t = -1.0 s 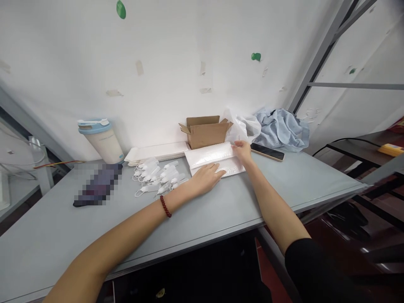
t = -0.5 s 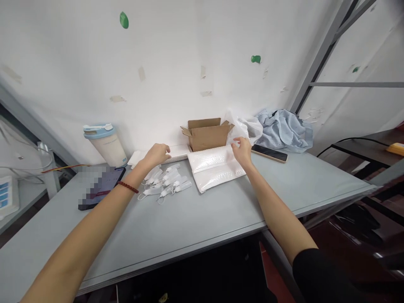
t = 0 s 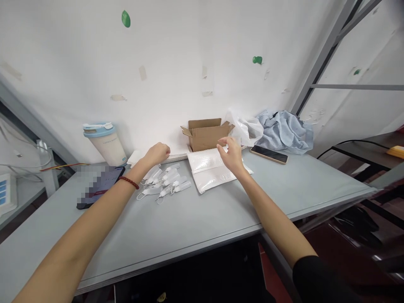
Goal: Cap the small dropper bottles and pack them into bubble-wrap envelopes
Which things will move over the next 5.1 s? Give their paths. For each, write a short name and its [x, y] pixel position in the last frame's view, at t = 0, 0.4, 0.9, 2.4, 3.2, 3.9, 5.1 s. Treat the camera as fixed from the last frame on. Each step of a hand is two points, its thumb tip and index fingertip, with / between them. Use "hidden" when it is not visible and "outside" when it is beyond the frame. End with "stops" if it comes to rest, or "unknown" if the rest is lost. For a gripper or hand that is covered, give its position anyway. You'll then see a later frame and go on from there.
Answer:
white bubble-wrap envelope: [163, 153] [162, 151] [163, 161] [193, 174] [208, 169] [202, 173] [204, 170]
small white dropper bottle: hidden hidden hidden hidden [174, 177] [175, 166] hidden
left hand: [167, 154]/[169, 155] [157, 148]/[161, 148] [182, 176]/[188, 172] [176, 170]/[172, 177] [170, 177]/[168, 183] [173, 166]/[178, 168] [164, 162]/[164, 164]
right hand: [220, 145]/[218, 142] [214, 149]/[212, 147] [186, 184]/[186, 157] [191, 181]/[180, 167] [202, 165]/[197, 155] [194, 176]/[187, 164] [198, 169]/[192, 157]

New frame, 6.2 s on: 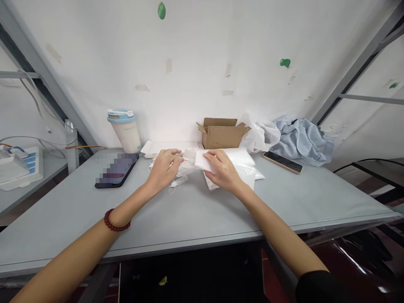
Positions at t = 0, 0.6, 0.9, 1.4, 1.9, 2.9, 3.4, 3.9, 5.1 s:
white bubble-wrap envelope: [223, 168] [225, 166] [227, 164] [225, 165] [224, 167] [222, 166] [218, 165] [217, 158] [226, 164]
small white dropper bottle: hidden hidden [189, 175] [191, 173] [181, 154] hidden hidden hidden hidden
left hand: [179, 158]/[186, 163] [179, 159]/[183, 159] [187, 175]/[191, 170] [191, 177]/[197, 173] [182, 154]/[175, 151] unknown
right hand: [208, 169]/[200, 156] [211, 166]/[206, 153] [213, 162]/[210, 150] [213, 164]/[208, 152] [209, 166]/[205, 154] [208, 171]/[198, 159] [206, 170]/[201, 154] [217, 162]/[208, 144] [210, 168]/[199, 163]

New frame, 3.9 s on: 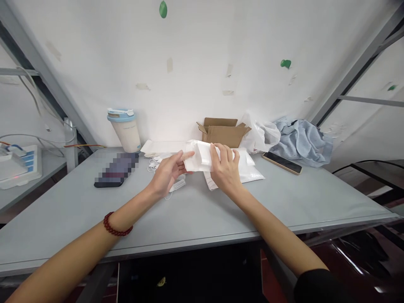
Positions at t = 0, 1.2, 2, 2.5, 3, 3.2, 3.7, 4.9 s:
white bubble-wrap envelope: [218, 157] [227, 163] [231, 146] [230, 150] stops
white bubble-wrap envelope: [168, 146] [168, 146] [168, 146] [168, 146] [168, 146] [168, 146] [171, 144] [183, 156]
left hand: [184, 151]/[197, 153] [194, 172]/[205, 163] [207, 150]/[205, 152] [206, 153]/[204, 153] [185, 151]/[185, 150] [185, 152]/[184, 151] [179, 149]/[183, 149] [204, 181]/[210, 179]
right hand: [217, 161]/[209, 144] [210, 168]/[199, 162] [219, 160]/[217, 148] [234, 156]/[227, 154] [230, 160]/[224, 150] [226, 160]/[221, 150] [221, 162]/[216, 152] [204, 181]/[202, 151]

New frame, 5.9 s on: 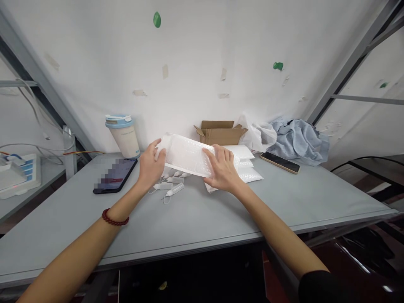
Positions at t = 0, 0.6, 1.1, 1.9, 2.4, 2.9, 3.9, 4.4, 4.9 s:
white bubble-wrap envelope: [186, 156] [216, 174] [217, 173] [221, 173] [220, 173] [221, 172] [221, 174] stops
small white dropper bottle: hidden hidden hidden [175, 157] [186, 161] hidden hidden hidden hidden
small white dropper bottle: hidden hidden hidden hidden hidden hidden [173, 152] [184, 160] hidden
left hand: [166, 150]/[164, 140] [194, 174]/[194, 175] [186, 163]/[181, 170] [176, 154]/[175, 161] [185, 161]/[186, 158] [175, 161]/[180, 166] [171, 147]/[163, 149] [182, 157]/[181, 160] [185, 156]/[189, 166]
right hand: [206, 176]/[204, 151] [200, 186]/[195, 159] [204, 175]/[197, 163] [205, 174]/[203, 161] [201, 176]/[200, 161] [204, 172]/[203, 160] [203, 173]/[202, 161] [201, 174]/[199, 160] [201, 175]/[199, 161]

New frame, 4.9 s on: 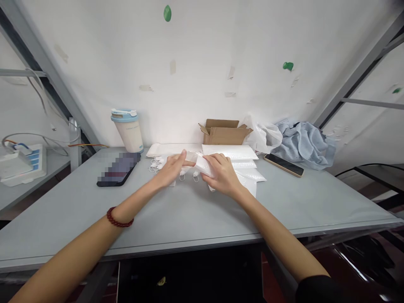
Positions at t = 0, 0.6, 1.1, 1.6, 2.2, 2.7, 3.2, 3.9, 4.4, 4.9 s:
white bubble-wrap envelope: [223, 173] [225, 171] [225, 175] [226, 177] [224, 177] [219, 175] [228, 180] [233, 182] [233, 180] [235, 169]
small white dropper bottle: hidden [180, 160] [190, 159] hidden hidden hidden hidden hidden hidden hidden
left hand: [189, 153]/[193, 163] [181, 166]/[182, 161] [189, 158]/[187, 160] [193, 160]/[198, 173] [194, 164]/[197, 171] [187, 155]/[193, 157] [188, 157]/[198, 156] [198, 180]/[210, 163] [196, 176]/[206, 174] [200, 181]/[203, 179]
right hand: [204, 173]/[202, 159] [207, 170]/[207, 157] [204, 174]/[202, 160] [202, 177]/[199, 165] [202, 177]/[197, 166] [203, 175]/[200, 157] [207, 170]/[206, 164] [209, 173]/[204, 175] [198, 176]/[200, 174] [194, 179]/[202, 186]

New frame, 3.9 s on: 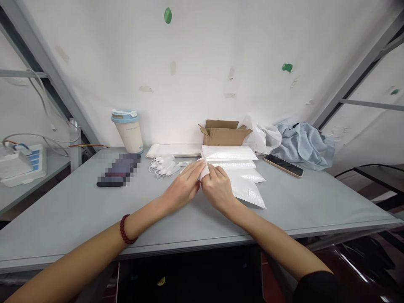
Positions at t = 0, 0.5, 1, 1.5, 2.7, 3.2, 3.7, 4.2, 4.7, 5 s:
white bubble-wrap envelope: [232, 183] [230, 181] [238, 169] [236, 173] [246, 167] stops
white bubble-wrap envelope: [174, 150] [174, 150] [174, 150] [174, 150] [174, 150] [174, 150] [175, 147] [175, 144] [180, 148] [187, 154]
left hand: [198, 180]/[210, 164] [196, 176]/[205, 174] [200, 182]/[203, 180] [201, 183]/[204, 184] [200, 165]/[198, 170] [186, 153]/[184, 154] [181, 153]/[182, 154] [168, 143]/[174, 143] [183, 163]/[192, 161] [195, 177]/[205, 174]
right hand: [209, 174]/[204, 175] [198, 176]/[200, 175] [194, 180]/[202, 186] [200, 175]/[206, 182] [207, 166]/[211, 173] [211, 163]/[213, 173] [209, 164]/[212, 172] [210, 163]/[213, 173] [200, 175]/[196, 162] [199, 181]/[205, 158]

